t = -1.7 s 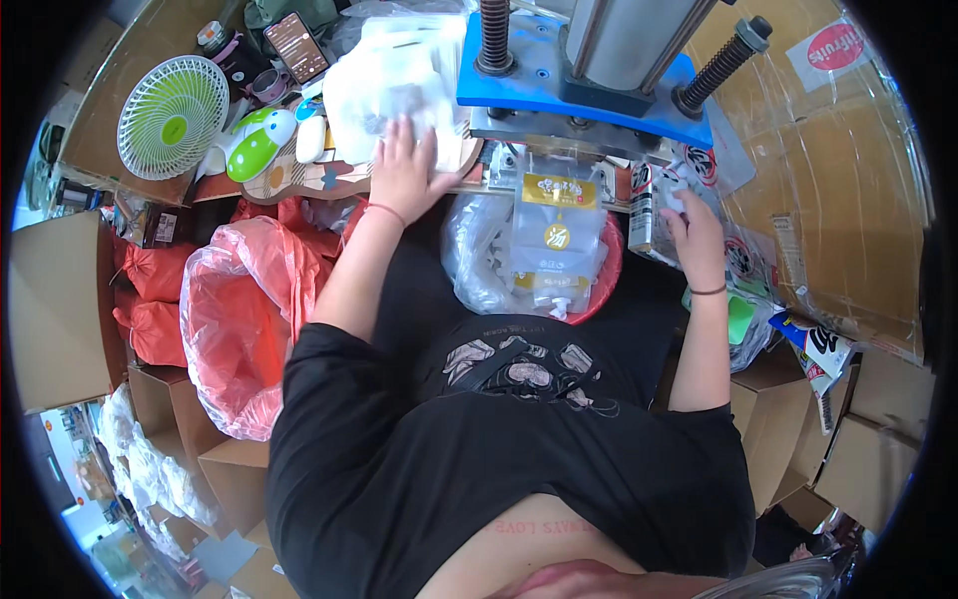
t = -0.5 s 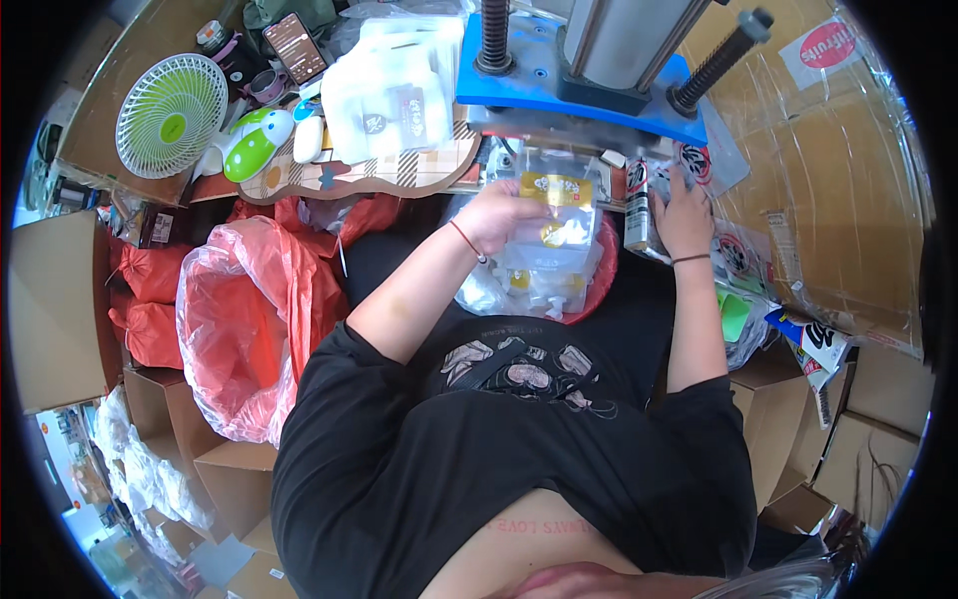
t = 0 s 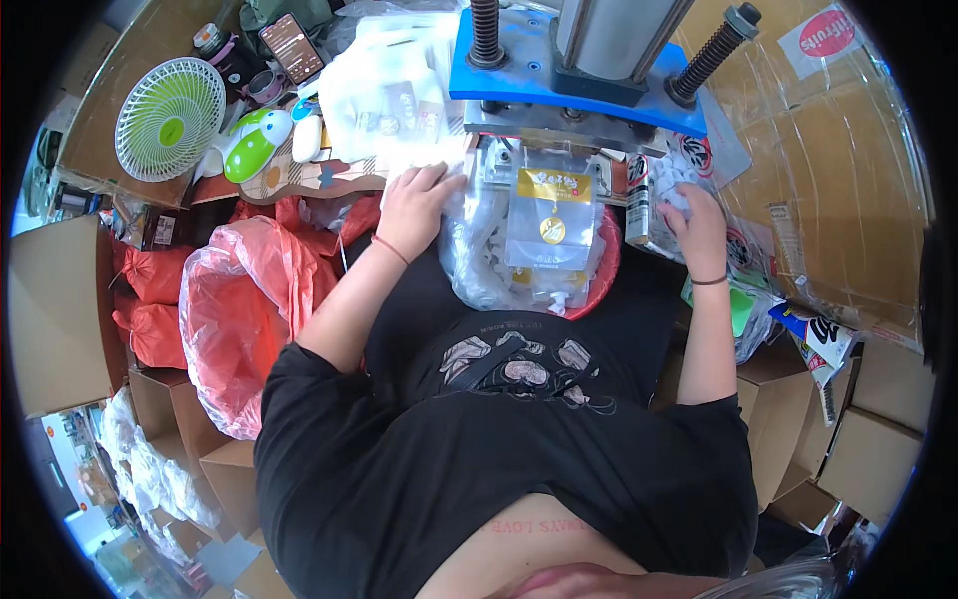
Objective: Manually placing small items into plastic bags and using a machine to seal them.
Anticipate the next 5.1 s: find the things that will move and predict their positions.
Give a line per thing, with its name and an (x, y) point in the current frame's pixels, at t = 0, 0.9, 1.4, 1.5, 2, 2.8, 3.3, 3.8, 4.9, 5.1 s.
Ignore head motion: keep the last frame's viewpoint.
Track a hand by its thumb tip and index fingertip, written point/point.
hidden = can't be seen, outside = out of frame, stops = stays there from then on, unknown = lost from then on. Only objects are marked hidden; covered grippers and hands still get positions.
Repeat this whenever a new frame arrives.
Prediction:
clear pouch with gold label: (424, 162) (587, 291) (555, 210) (556, 211) (556, 211) hidden hidden hidden hidden hidden
clear pouch with gold label: hidden (395, 114) (395, 114) (395, 114) (512, 199) (556, 210) (554, 211) hidden hidden hidden
clear pouch with gold label: hidden hidden hidden hidden (385, 114) (385, 114) (471, 171) (571, 273) (555, 216) hidden
clear pouch with gold label: hidden hidden hidden hidden hidden hidden (386, 113) (386, 113) (508, 192) (555, 221)
white plastic spout: (675, 199) (608, 227) hidden hidden hidden hidden hidden hidden hidden hidden
white plastic spout: hidden hidden hidden (693, 190) (576, 209) hidden hidden hidden hidden hidden
white plastic spout: hidden hidden hidden hidden hidden hidden (618, 224) (593, 211) hidden hidden
white plastic spout: hidden hidden hidden hidden hidden hidden hidden hidden (568, 210) (562, 174)
left hand: (449, 194)/(449, 161) (579, 284)/(589, 282) (543, 192)/(537, 183) (469, 145)/(445, 121) (487, 217)/(489, 210) (536, 183)/(532, 175) (453, 193)/(451, 177) (559, 266)/(570, 261) (491, 212)/(492, 206) (534, 243)/(535, 238)
right hand: (668, 203)/(677, 193) (609, 222)/(613, 210) (680, 191)/(684, 184) (690, 196)/(693, 186) (581, 209)/(582, 202) (653, 256)/(657, 235) (627, 223)/(626, 211) (599, 202)/(596, 193) (575, 210)/(575, 199) (583, 181)/(580, 170)

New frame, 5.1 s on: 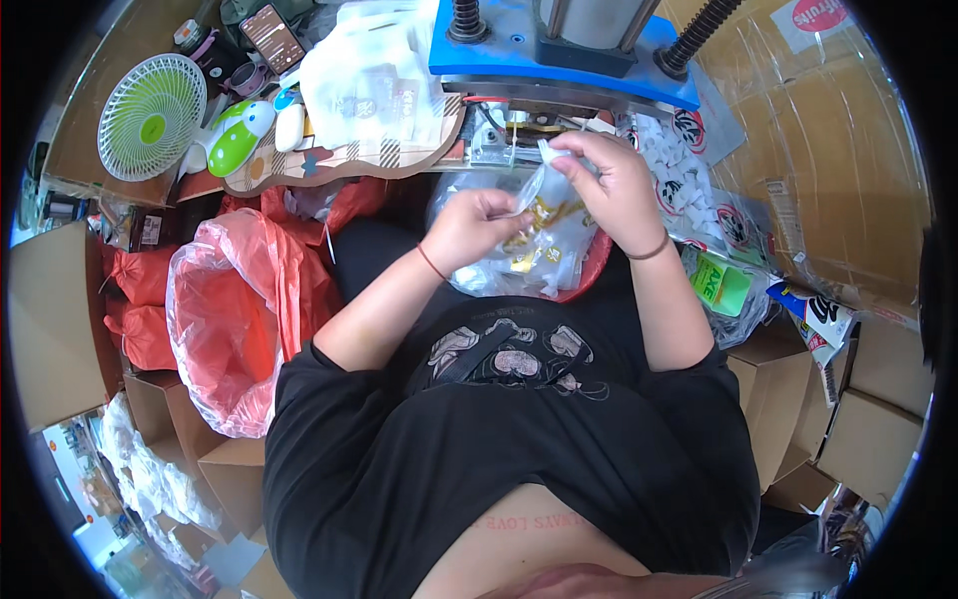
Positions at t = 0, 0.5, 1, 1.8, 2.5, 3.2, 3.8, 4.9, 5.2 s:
clear pouch with gold label: (376, 100) (376, 100) (412, 142) (557, 224) (565, 262) (582, 271) (545, 191) hidden hidden
clear pouch with gold label: hidden hidden (369, 98) (369, 98) (369, 98) (369, 98) (369, 98) (551, 216) (573, 256)
white plastic spout: hidden hidden (684, 191) (624, 200) (587, 197) (606, 213) hidden hidden hidden
white plastic spout: hidden hidden hidden hidden hidden hidden hidden (567, 161) (601, 189)
left hand: (524, 225)/(525, 219) (548, 181)/(552, 180) (426, 176)/(423, 144) (534, 237)/(532, 238) (558, 250)/(562, 259) (576, 257)/(584, 266) (526, 162)/(528, 153) (530, 228)/(529, 231) (565, 250)/(574, 245)
right hand: (572, 158)/(569, 147) (649, 207)/(653, 192) (671, 196)/(673, 183) (626, 202)/(617, 182) (593, 198)/(595, 190) (611, 208)/(609, 200) (654, 209)/(650, 188) (594, 162)/(590, 152) (610, 186)/(608, 169)

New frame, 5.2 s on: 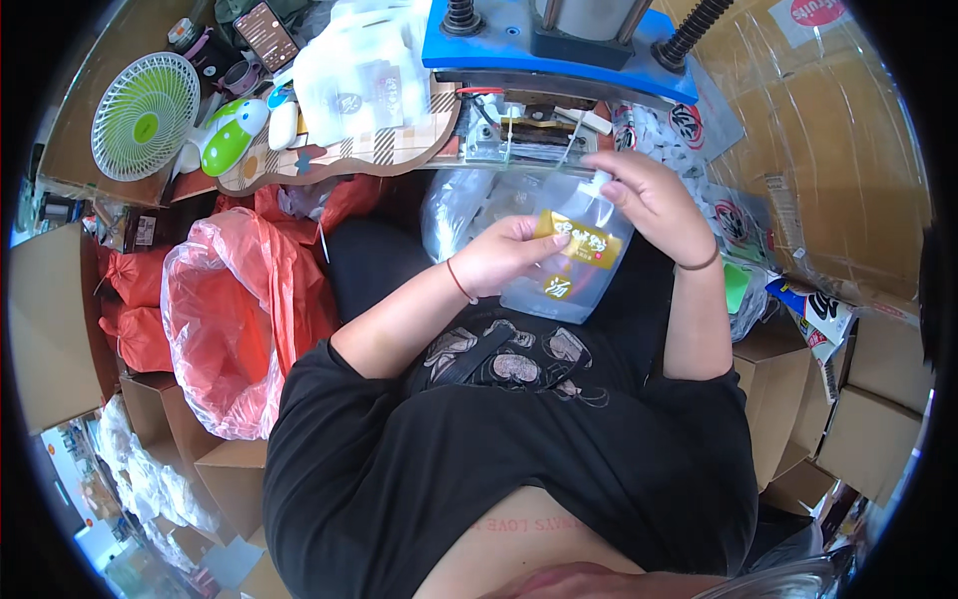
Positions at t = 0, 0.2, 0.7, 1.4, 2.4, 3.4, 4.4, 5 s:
clear pouch with gold label: (569, 252) (551, 207) (540, 185) hidden hidden hidden hidden hidden
clear pouch with gold label: (362, 97) (362, 97) (411, 142) (557, 247) (542, 184) hidden hidden hidden
clear pouch with gold label: hidden hidden (356, 93) (356, 93) (456, 158) (537, 184) hidden hidden
clear pouch with gold label: hidden hidden hidden hidden (361, 94) (361, 94) (559, 242) (559, 218)
white plastic spout: (597, 183) (558, 134) hidden hidden hidden hidden hidden hidden
white plastic spout: hidden hidden (630, 179) (581, 181) hidden hidden hidden hidden
left hand: (561, 246)/(570, 240) (551, 202)/(558, 197) (415, 150)/(406, 123) (551, 242)/(562, 236) (443, 175)/(443, 160) (481, 139)/(463, 122) (551, 226)/(557, 234) (560, 225)/(569, 218)
right hand: (606, 180)/(604, 163) (646, 165)/(649, 162) (628, 184)/(627, 178) (590, 170)/(584, 158) (641, 177)/(642, 159) (654, 195)/(659, 174) (580, 165)/(588, 161) (665, 191)/(670, 176)

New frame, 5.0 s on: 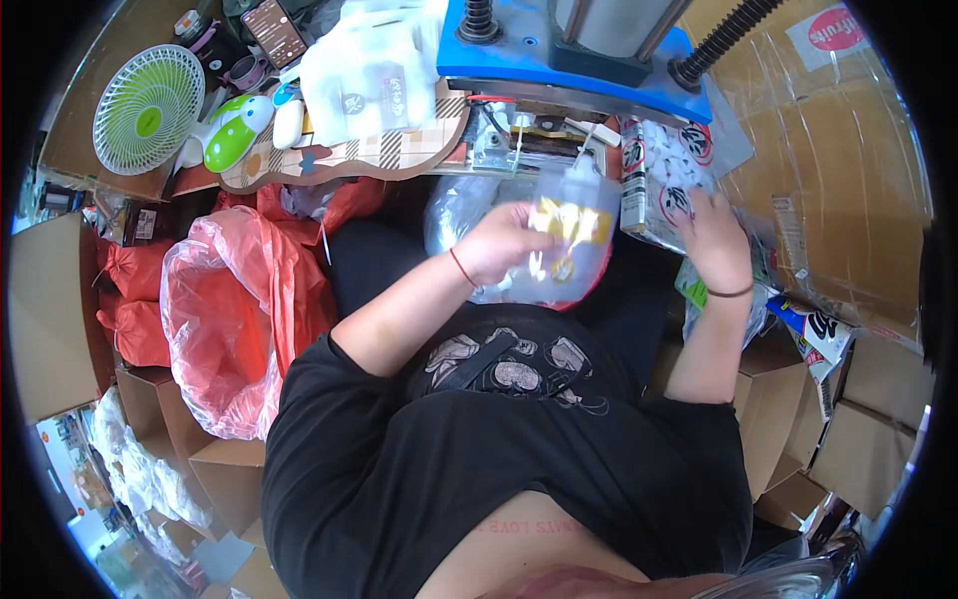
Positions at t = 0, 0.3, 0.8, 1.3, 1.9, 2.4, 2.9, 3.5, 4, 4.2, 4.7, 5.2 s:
clear pouch with gold label: (567, 234) (550, 193) (559, 198) hidden hidden hidden hidden hidden hidden hidden hidden hidden
clear pouch with gold label: (368, 97) (368, 97) (414, 158) (535, 204) (580, 237) (571, 251) (555, 241) (552, 237) (550, 201) (549, 200) (549, 200) hidden
clear pouch with gold label: hidden hidden (365, 96) (365, 96) (365, 96) (365, 96) (365, 96) (365, 96) (365, 96) (378, 101) (531, 182) (572, 253)
white plastic spout: hidden hidden (683, 214) (613, 194) (600, 192) (620, 228) (595, 228) (569, 181) hidden hidden hidden hidden
white plastic spout: hidden hidden hidden hidden hidden hidden hidden hidden (671, 168) (681, 177) (577, 157) (605, 200)
left hand: (567, 239)/(576, 232) (535, 176)/(533, 163) (433, 187)/(436, 152) (503, 221)/(505, 223) (563, 242)/(566, 259) (563, 261)/(566, 266) (539, 253)/(543, 250) (541, 255)/(552, 252) (518, 173)/(509, 160) (436, 154)/(422, 120) (507, 218)/(510, 221) (562, 262)/(575, 265)
right hand: (674, 209)/(679, 194) (669, 227)/(673, 212) (678, 223)/(685, 197) (612, 199)/(610, 184) (606, 177)/(608, 176) (650, 221)/(647, 206) (679, 188)/(678, 164) (671, 167)/(670, 151) (670, 172)/(673, 157) (677, 182)/(677, 170) (577, 172)/(571, 153) (612, 202)/(604, 184)

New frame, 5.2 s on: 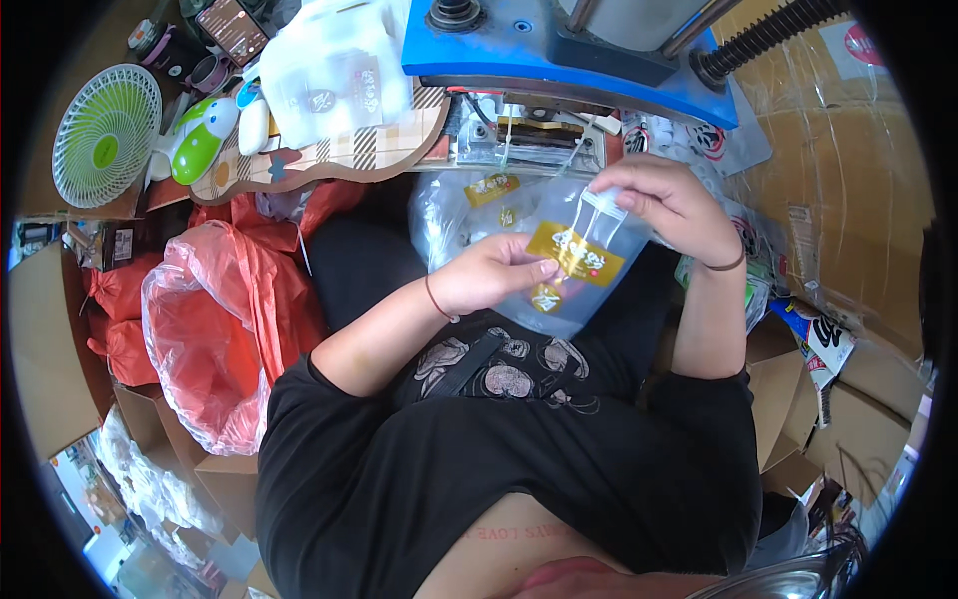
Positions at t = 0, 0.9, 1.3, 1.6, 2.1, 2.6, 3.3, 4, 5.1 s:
clear pouch with gold label: (569, 265) (538, 196) hidden hidden hidden hidden hidden hidden hidden
clear pouch with gold label: (337, 90) (388, 163) (527, 214) (557, 254) (540, 195) (540, 195) hidden hidden hidden
clear pouch with gold label: hidden (333, 91) (333, 91) (333, 91) (334, 91) (479, 210) (574, 282) (543, 196) hidden
clear pouch with gold label: hidden hidden hidden hidden hidden (335, 93) (335, 93) (335, 93) (551, 249)
white plastic spout: hidden (605, 206) (548, 162) (577, 181) hidden hidden hidden hidden hidden
white plastic spout: hidden hidden hidden hidden hidden (687, 187) (597, 201) hidden hidden
white plastic spout: hidden hidden hidden hidden hidden hidden hidden (664, 179) (567, 171)
left hand: (557, 268)/(571, 269) (413, 181)/(405, 141) (498, 228)/(504, 224) (561, 257)/(575, 244) (421, 129)/(394, 97) (450, 211)/(454, 205) (564, 273)/(576, 275) (473, 142)/(457, 116) (557, 249)/(570, 238)
right hand: (613, 203)/(604, 182) (609, 205)/(606, 192) (563, 169)/(557, 158) (637, 185)/(633, 163) (664, 211)/(655, 176) (674, 199)/(677, 179) (610, 199)/(607, 193) (663, 188)/(665, 171) (646, 187)/(646, 169)

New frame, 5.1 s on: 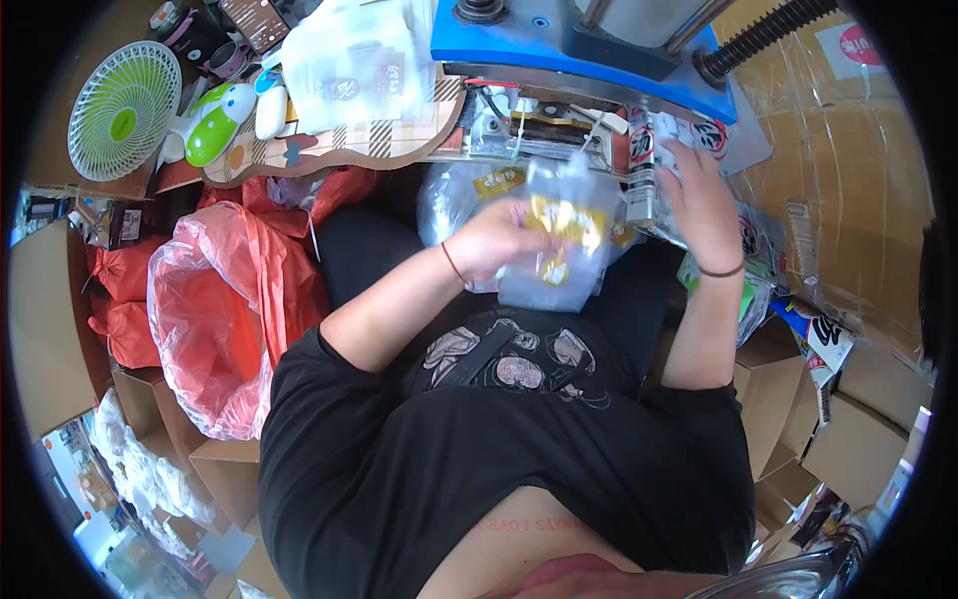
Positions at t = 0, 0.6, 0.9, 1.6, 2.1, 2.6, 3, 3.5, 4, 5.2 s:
clear pouch with gold label: (560, 240) (551, 188) (551, 188) hidden hidden hidden hidden hidden hidden hidden
clear pouch with gold label: (358, 81) (405, 128) (481, 181) (556, 229) (558, 183) (571, 192) (571, 192) hidden hidden hidden
clear pouch with gold label: hidden hidden (355, 79) (355, 79) (355, 79) (418, 140) (489, 181) (573, 240) (558, 217) hidden
clear pouch with gold label: hidden hidden hidden hidden hidden hidden (363, 84) (363, 84) (363, 84) (552, 254)
white plastic spout: hidden (703, 192) (639, 197) (572, 155) hidden hidden hidden hidden hidden hidden
white plastic spout: hidden hidden hidden hidden hidden hidden (664, 200) (608, 199) (568, 141) hidden
left hand: (566, 240)/(578, 231) (422, 146)/(410, 115) (453, 186)/(458, 179) (553, 238)/(567, 229) (552, 184)/(561, 175) (413, 159)/(413, 123) (466, 186)/(479, 182) (545, 249)/(546, 248) (552, 229)/(563, 222) (526, 255)/(536, 252)
right hand: (653, 184)/(653, 167) (695, 195)/(703, 179) (655, 205)/(656, 187) (614, 285)/(618, 258) (505, 271)/(507, 246) (682, 206)/(684, 186) (663, 211)/(663, 189) (626, 200)/(619, 185) (664, 174)/(664, 158) (602, 197)/(596, 183)

